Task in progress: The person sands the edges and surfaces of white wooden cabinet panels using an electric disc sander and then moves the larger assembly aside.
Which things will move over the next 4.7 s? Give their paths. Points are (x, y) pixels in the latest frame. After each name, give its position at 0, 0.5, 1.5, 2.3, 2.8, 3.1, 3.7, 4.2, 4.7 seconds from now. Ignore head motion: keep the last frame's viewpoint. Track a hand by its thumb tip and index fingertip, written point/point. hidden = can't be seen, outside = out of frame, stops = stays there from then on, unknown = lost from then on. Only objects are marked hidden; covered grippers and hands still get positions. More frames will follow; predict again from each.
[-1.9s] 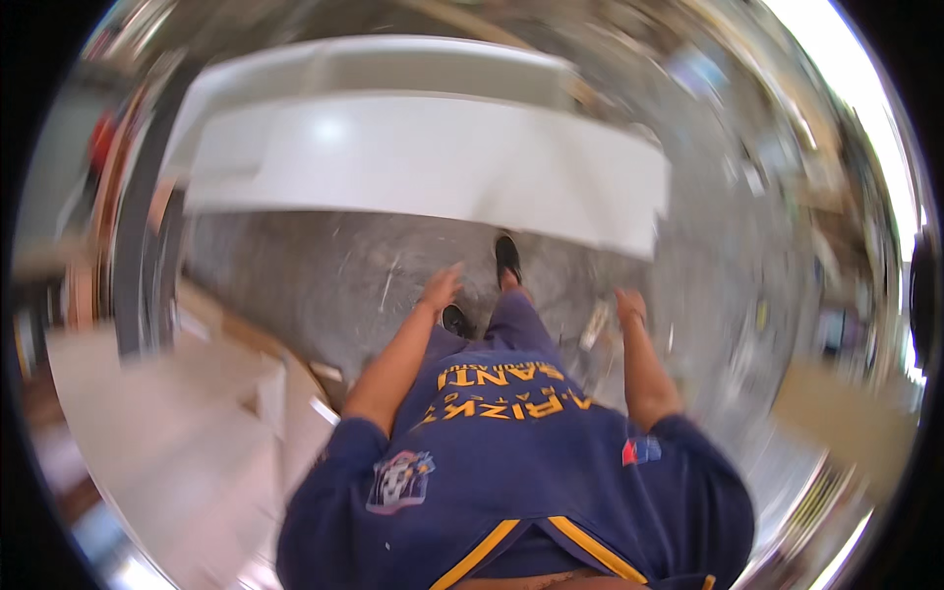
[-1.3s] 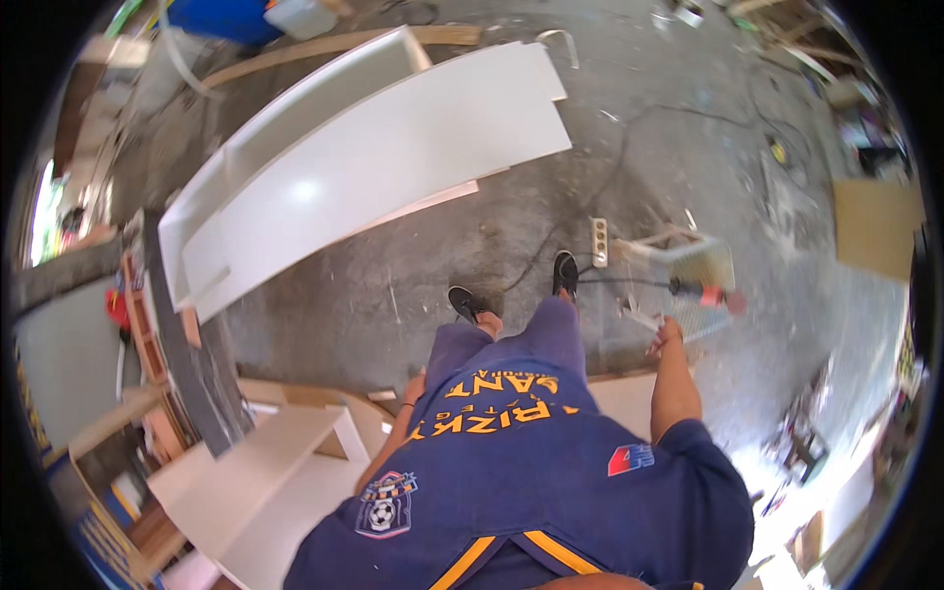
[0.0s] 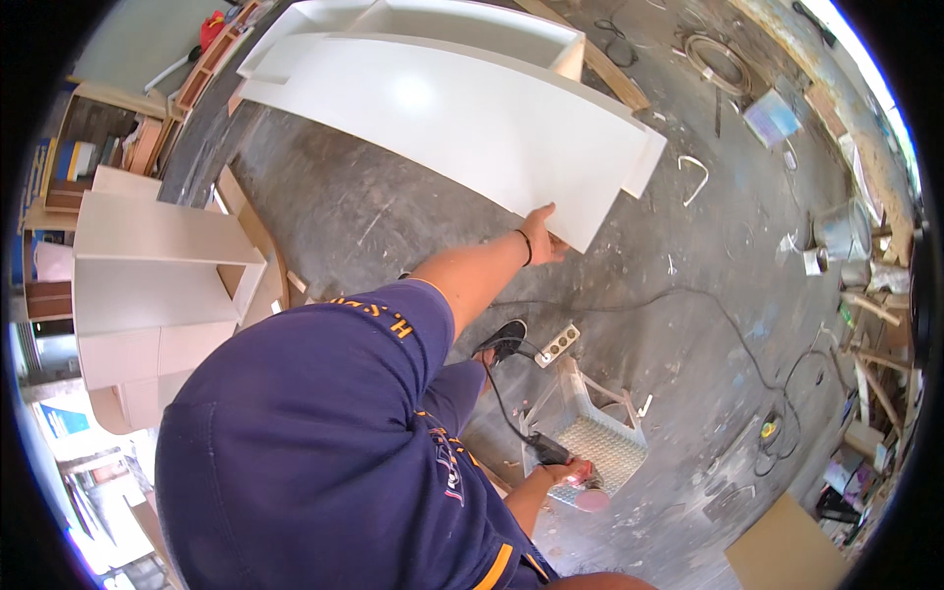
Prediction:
red and black electric disc sander: (568, 465) (492, 376) (230, 89) (215, 99) (186, 163) (176, 173) (184, 141) (204, 120) (221, 105)
cream power strip: (558, 345) (558, 345) (558, 345) (558, 345) (211, 151) (202, 163) (221, 126) (234, 111) (250, 110)
left hand: (553, 203)/(556, 229) (430, 330)/(445, 311) (248, 140)/(274, 124) (213, 136)/(238, 123) (188, 172)/(209, 173) (182, 177)/(199, 180) (184, 147)/(200, 149) (266, 81)/(286, 66) (274, 90)/(300, 64)
right hand: (579, 454)/(577, 459) (510, 362)/(527, 343) (250, 89)/(256, 96) (225, 111)/(255, 104) (192, 179)/(213, 177) (186, 186)/(202, 184) (198, 158)/(210, 155) (213, 128)/(220, 128) (230, 109)/(233, 109)

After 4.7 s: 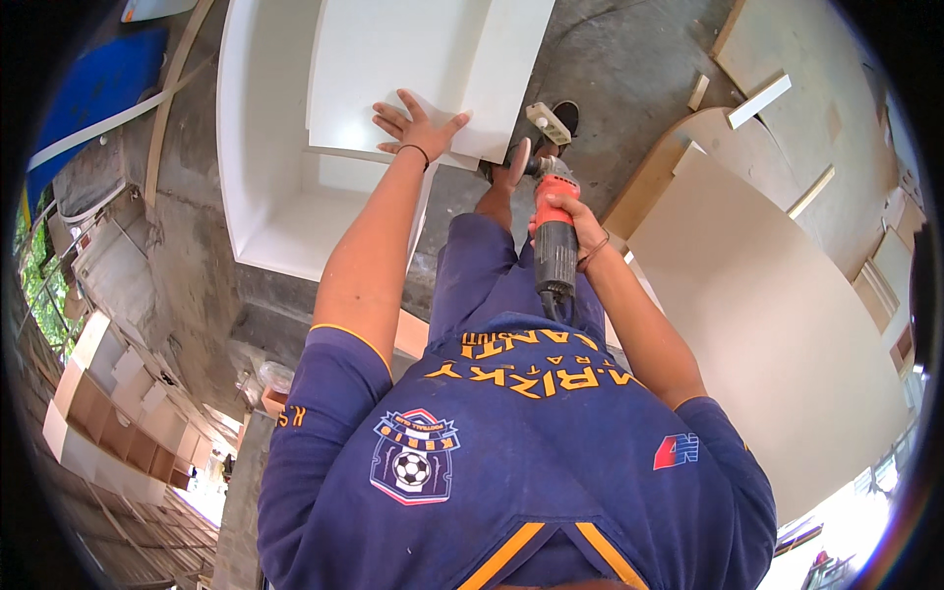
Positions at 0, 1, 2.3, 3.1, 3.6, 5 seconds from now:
red and black electric disc sander: (555, 214) (548, 200) (589, 74) outside (627, 31) outside
cream power strip: (547, 124) (549, 129) (541, 87) (569, 71) hidden outside
right hand: (550, 196)/(538, 208) (540, 182)/(534, 193) (578, 46)/(571, 61) outside (618, 7)/(605, 27) outside

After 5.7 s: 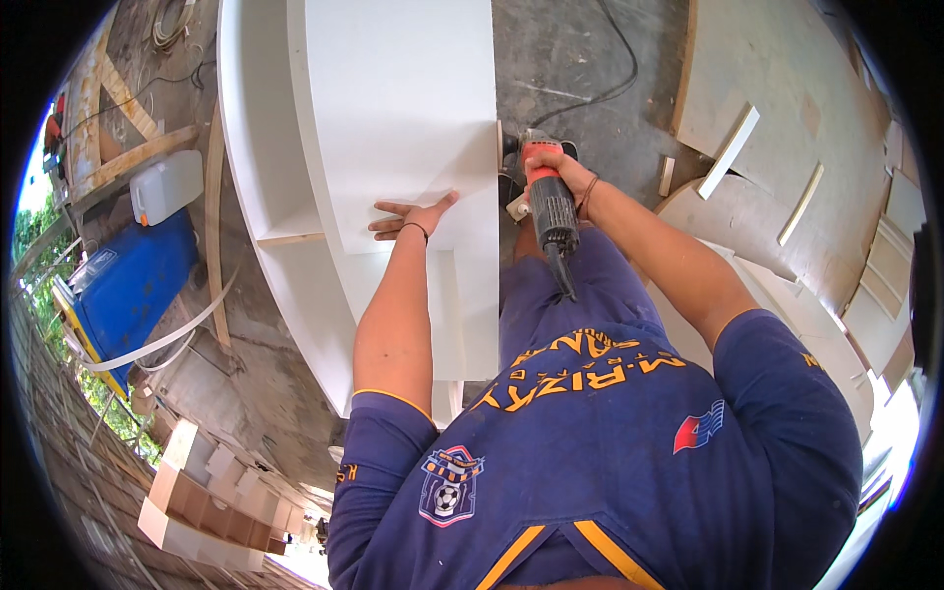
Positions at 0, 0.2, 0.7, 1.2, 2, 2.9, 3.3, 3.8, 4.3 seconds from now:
red and black electric disc sander: (547, 181) (547, 158) (548, 107) (545, 161) (547, 42) (560, 3) (552, 27) (551, 14) outside
cream power strip: (519, 206) (521, 203) (528, 192) (518, 192) (517, 59) (517, 23) (508, 16) (508, 5) outside
right hand: (528, 162)/(529, 174) (527, 133)/(529, 149) (528, 84)/(527, 102) (528, 138)/(527, 153) (527, 16)/(526, 43) outside/(540, 2) (534, 8)/(532, 33) outside/(531, 16) outside

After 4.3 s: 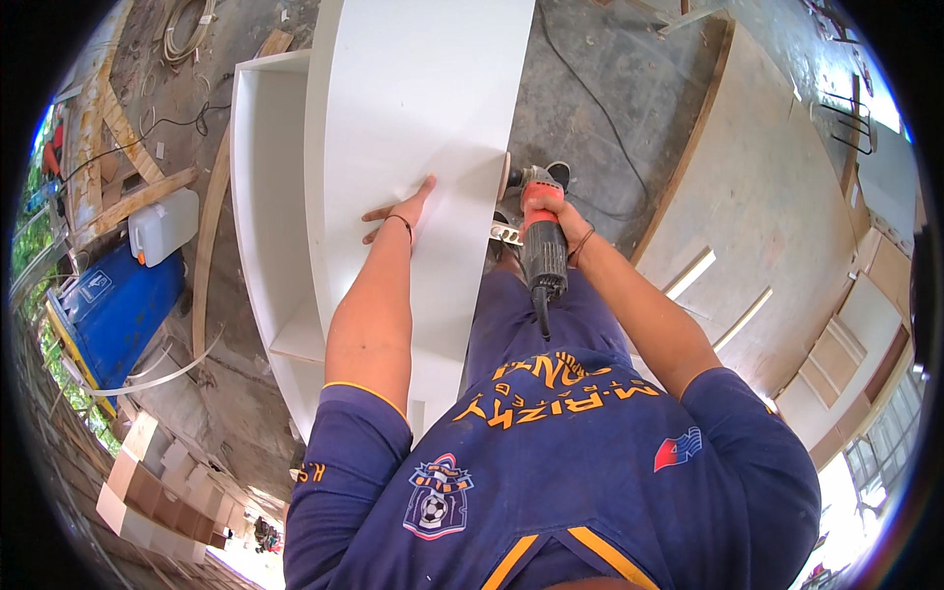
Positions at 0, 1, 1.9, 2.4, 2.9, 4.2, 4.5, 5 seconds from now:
red and black electric disc sander: (543, 221) (572, 107) (590, 100) (583, 103) (574, 96) (586, 17) outside outside
cream power strip: (506, 233) (512, 184) hidden hidden hidden (570, 60) (568, 49) (570, 2)
left hand: (434, 172)/(368, 227) (432, 188)/(363, 233) (428, 195)/(360, 236) (422, 59)/(358, 126) (425, 50)/(362, 124) (421, 68)/(358, 141) (420, 76)/(362, 147) (424, 71)/(360, 139)
right hand: (533, 202)/(526, 212) (562, 79)/(554, 100) (584, 71)/(568, 91) (570, 80)/(563, 98) (562, 69)/(555, 92) outside/(568, 11) outside outside

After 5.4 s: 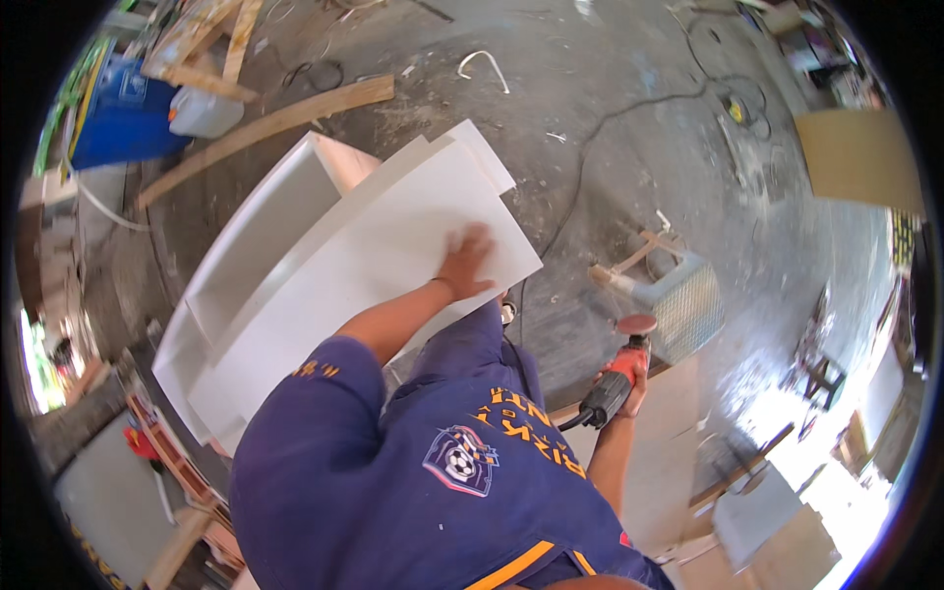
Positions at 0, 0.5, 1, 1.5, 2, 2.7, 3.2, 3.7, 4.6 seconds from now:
red and black electric disc sander: (619, 378) (668, 353) (687, 337) (659, 250) (620, 231) (612, 240) (605, 225) (587, 192) (548, 135)
cream power strip: (507, 311) hidden hidden hidden (536, 258) (537, 261) hidden hidden hidden
left hand: (489, 285)/(484, 239) (545, 272)/(539, 246) (537, 243)/(523, 202) (458, 216)/(387, 213) (451, 232)/(378, 222) (455, 232)/(380, 221) stops
right hand: (641, 364)/(614, 360) (686, 341)/(660, 336) (708, 317)/(679, 317) (656, 225)/(644, 241) (602, 222)/(605, 233) (595, 233)/(599, 247) (585, 217)/(591, 229) (568, 184)/(572, 197) (529, 125)/(534, 138)

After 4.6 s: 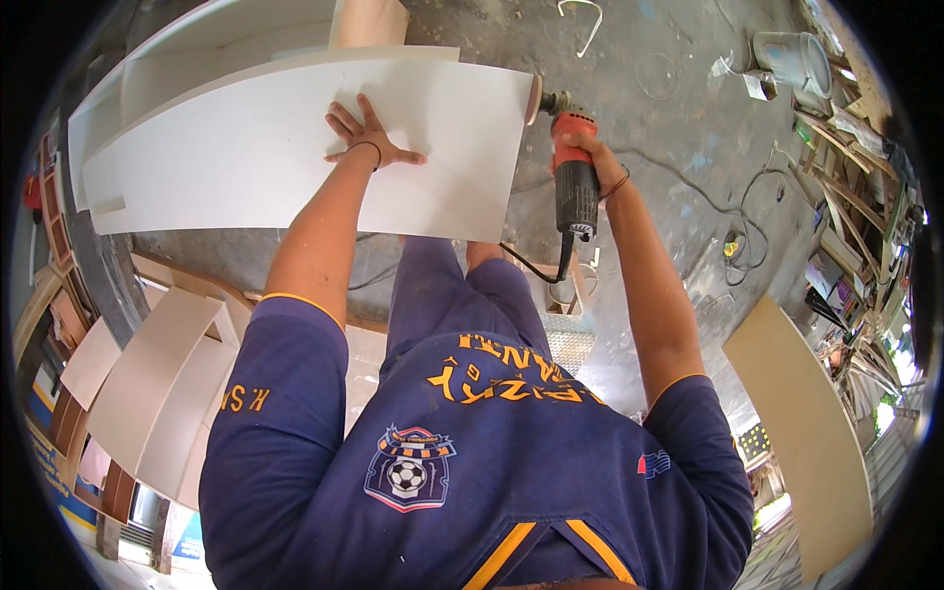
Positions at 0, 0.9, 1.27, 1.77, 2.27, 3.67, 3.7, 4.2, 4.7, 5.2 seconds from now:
red and black electric disc sander: (574, 159) (629, 280) (621, 330) (612, 354) (589, 360) (377, 346) (373, 347) (287, 357) (236, 335) (215, 348)
long white notched panel: (302, 155) (302, 155) (290, 133) (297, 125) (267, 162) (229, 161) (228, 161) (222, 143) (218, 137) (217, 120)
cream power strip: hidden hidden hidden (430, 232) (428, 298) (283, 325) (283, 327) (238, 317) (196, 287) (163, 260)
right hand: (568, 137)/(560, 146) (647, 268)/(627, 262) (638, 326)/(630, 311) (626, 355)/(613, 339) (604, 363)/(592, 346) (380, 352)/(381, 326) (377, 353)/(378, 328) (283, 361)/(288, 338) (234, 342)/(238, 323) (212, 354)/(218, 334)

